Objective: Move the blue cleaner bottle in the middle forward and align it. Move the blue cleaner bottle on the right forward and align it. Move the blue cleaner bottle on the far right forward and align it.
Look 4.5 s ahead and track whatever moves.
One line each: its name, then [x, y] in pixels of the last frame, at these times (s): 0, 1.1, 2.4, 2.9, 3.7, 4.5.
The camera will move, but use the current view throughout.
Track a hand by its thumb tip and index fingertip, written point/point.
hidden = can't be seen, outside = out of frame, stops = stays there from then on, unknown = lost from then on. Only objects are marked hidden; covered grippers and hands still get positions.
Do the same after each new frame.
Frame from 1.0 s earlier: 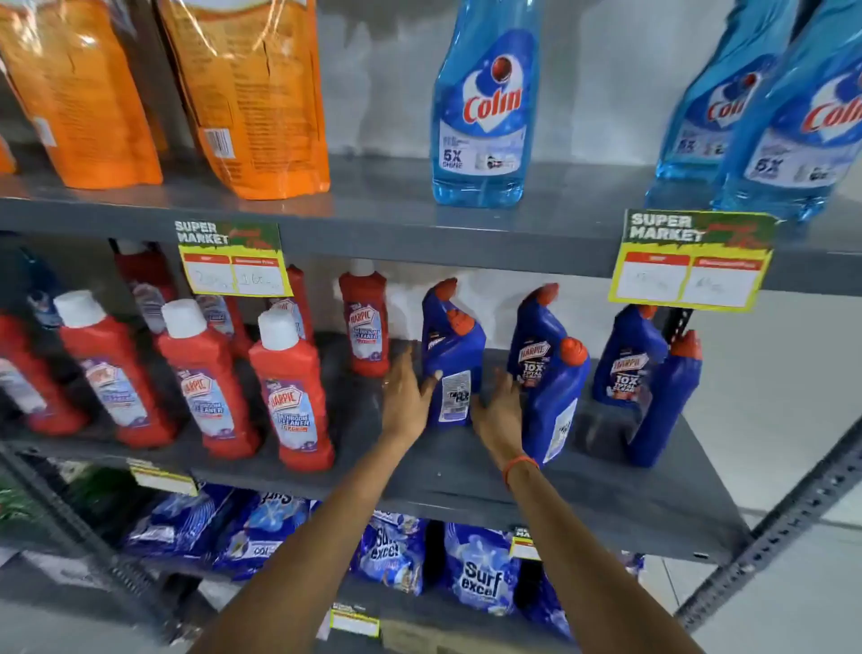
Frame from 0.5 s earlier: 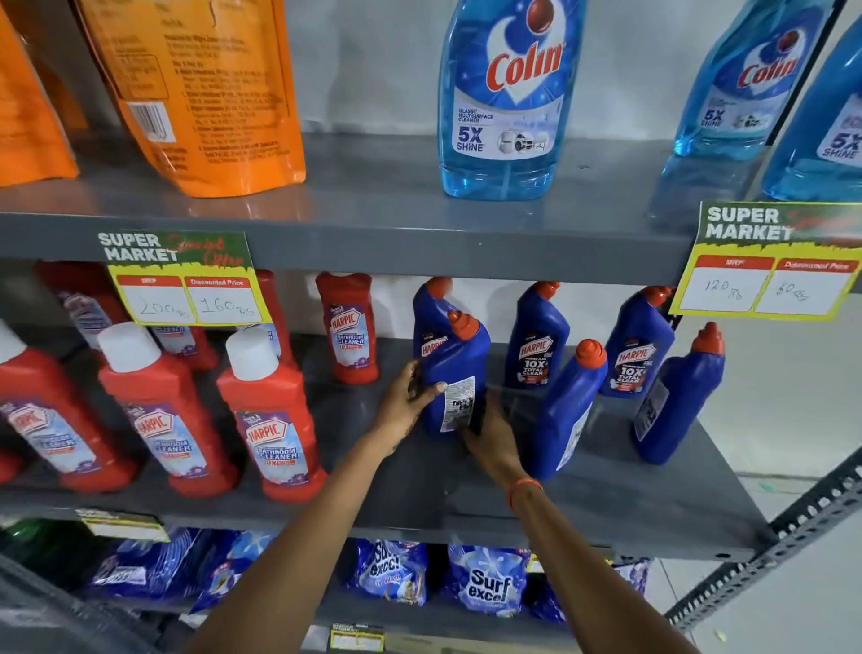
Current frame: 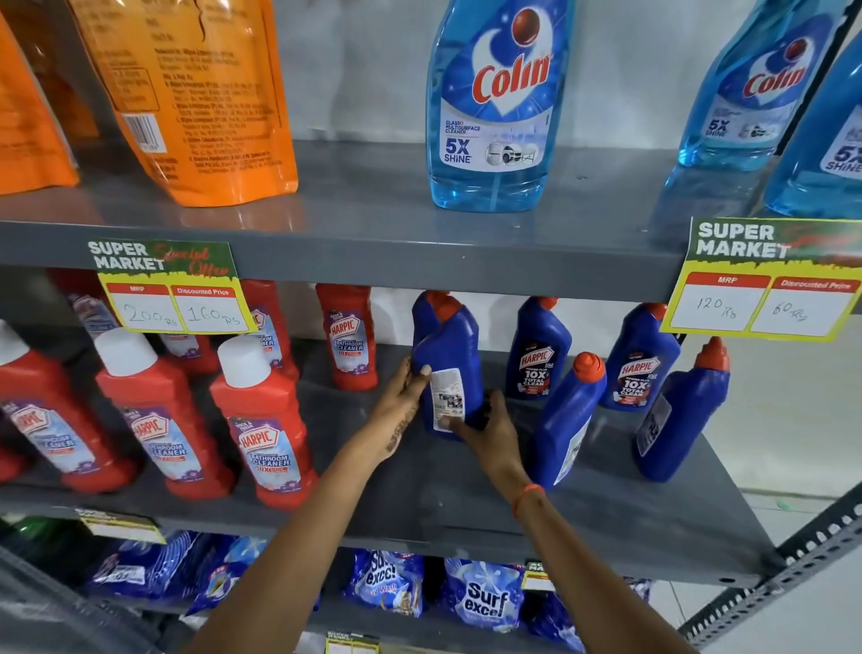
blue Harpic cleaner bottle: [448, 371] [428, 394] stops
blue Harpic cleaner bottle: [566, 423] [566, 423] [574, 395] [559, 397] [545, 417] [549, 417]
left hand: [434, 368]/[432, 354] [418, 392]/[415, 366] [579, 390]/[569, 357] [576, 391]/[559, 364] [549, 422]/[520, 379] [669, 411]/[670, 368]
right hand: [445, 423]/[471, 405] [415, 439]/[451, 409] [567, 461]/[581, 431] [549, 466]/[579, 429] [538, 471]/[560, 438] [669, 454]/[690, 436]

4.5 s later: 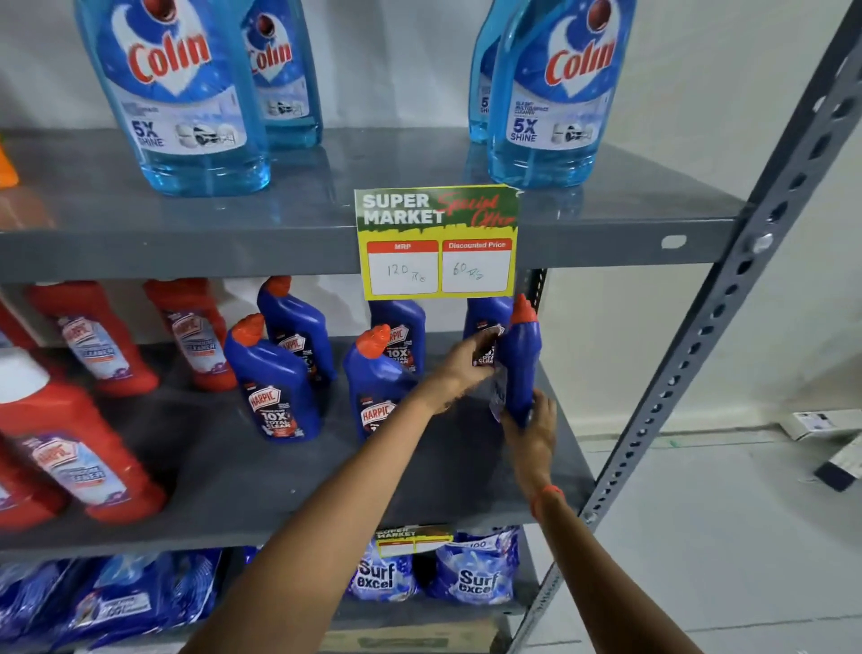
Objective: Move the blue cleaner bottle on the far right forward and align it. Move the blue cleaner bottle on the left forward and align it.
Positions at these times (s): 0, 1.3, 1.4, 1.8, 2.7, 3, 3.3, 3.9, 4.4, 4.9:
blue Harpic cleaner bottle: [377, 384] [377, 384] [377, 384] [377, 384] [377, 384] [377, 384] [383, 391] [400, 428] [394, 441] [394, 441]
blue Harpic cleaner bottle: [516, 365] [502, 376] [503, 376] [508, 380] [532, 420] stops
left hand: [496, 373]/[500, 332] [510, 386]/[486, 364] [503, 387]/[487, 366] [496, 426]/[488, 405] [515, 475]/[484, 427] [428, 428]/[416, 394] [377, 422]/[345, 386] [394, 472]/[379, 442] [388, 459]/[351, 414] [265, 424]/[235, 401]
right hand: [503, 412]/[521, 393] [520, 408]/[516, 373] [522, 407]/[517, 370] [529, 424]/[524, 404] [553, 464]/[572, 425] [483, 433]/[509, 387] [400, 406]/[411, 391] [421, 455]/[415, 450] [422, 434]/[446, 403] [289, 431]/[314, 392]

